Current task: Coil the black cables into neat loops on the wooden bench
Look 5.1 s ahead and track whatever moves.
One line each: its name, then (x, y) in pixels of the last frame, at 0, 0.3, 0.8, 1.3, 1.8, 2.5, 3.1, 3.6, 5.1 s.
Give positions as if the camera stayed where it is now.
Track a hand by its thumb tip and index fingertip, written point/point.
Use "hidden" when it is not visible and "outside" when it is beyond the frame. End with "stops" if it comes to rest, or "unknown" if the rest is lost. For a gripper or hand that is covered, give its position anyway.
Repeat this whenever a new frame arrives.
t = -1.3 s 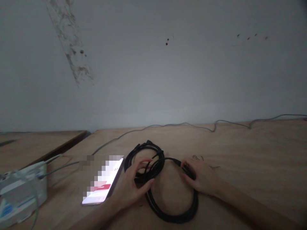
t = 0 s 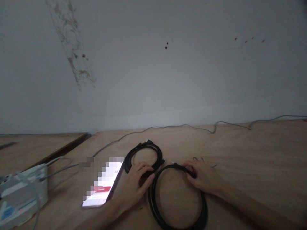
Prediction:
large black cable coil: (177, 199) (176, 199) (173, 197) (173, 198) (174, 198) (174, 199) (174, 200) (178, 202) (179, 205)
thin twist tie: hidden hidden hidden hidden hidden (196, 159) (192, 162) (188, 167) hidden
left hand: (153, 176)/(156, 173) (157, 187)/(159, 174) (152, 185)/(159, 174) (152, 181)/(157, 175) (156, 174)/(158, 173) (155, 174)/(157, 173) (156, 177)/(156, 173) (154, 184)/(158, 178) (158, 182)/(162, 178)
right hand: (189, 175)/(181, 170) (183, 170)/(179, 171) (198, 156)/(191, 155) (196, 159)/(193, 159) (197, 159)/(196, 162) (196, 155)/(193, 155) (191, 162)/(188, 161) (189, 167)/(186, 169) (184, 180)/(178, 179)

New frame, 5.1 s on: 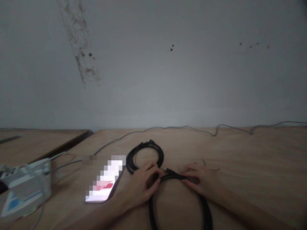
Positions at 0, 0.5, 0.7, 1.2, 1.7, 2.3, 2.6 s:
large black cable coil: (180, 204) (181, 207) (180, 208) (178, 207) (178, 208) (176, 204) (174, 202)
left hand: (160, 181)/(163, 177) (162, 191)/(172, 180) (160, 190)/(168, 178) (158, 186)/(163, 175) (158, 187)/(162, 178) (155, 182)/(160, 172) (155, 181)/(159, 171)
right hand: (185, 180)/(179, 179) (189, 172)/(184, 171) (191, 171)/(185, 169) (191, 171)/(185, 170) (192, 170)/(185, 172) (191, 172)/(189, 174) (192, 174)/(189, 177)

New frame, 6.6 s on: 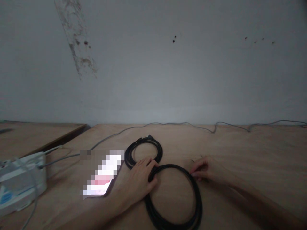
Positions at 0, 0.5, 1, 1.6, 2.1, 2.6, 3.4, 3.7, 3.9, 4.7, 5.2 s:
thin twist tie: (190, 173) (187, 167) (186, 163) (183, 160) (186, 162) (184, 163) (182, 165) stops
right hand: (189, 174)/(190, 177) (188, 166)/(185, 168) (188, 162)/(184, 166) (186, 160)/(181, 162) (184, 164)/(181, 166) unknown

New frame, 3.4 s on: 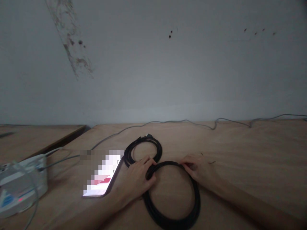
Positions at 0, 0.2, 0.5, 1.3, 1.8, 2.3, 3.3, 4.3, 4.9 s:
right hand: (184, 165)/(179, 166) (183, 173)/(177, 169) (184, 168)/(179, 169) (187, 167)/(180, 168) (184, 166)/(182, 167) (183, 167)/(178, 168) (186, 164)/(184, 167) unknown

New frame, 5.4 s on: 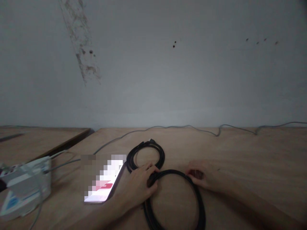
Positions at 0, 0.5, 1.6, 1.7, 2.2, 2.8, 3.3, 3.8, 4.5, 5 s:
thin twist tie: (187, 174) (184, 174) (185, 174) (184, 174) (184, 172) (185, 176) (187, 178) (186, 174) (186, 168) hidden
right hand: (190, 176)/(186, 178) (186, 173)/(189, 174) (184, 175)/(186, 175) (183, 174)/(185, 176) (184, 172)/(186, 173) (185, 177)/(186, 178) (186, 179)/(187, 182) (186, 183)/(187, 179) (185, 167)/(187, 173) (185, 161)/(187, 166)

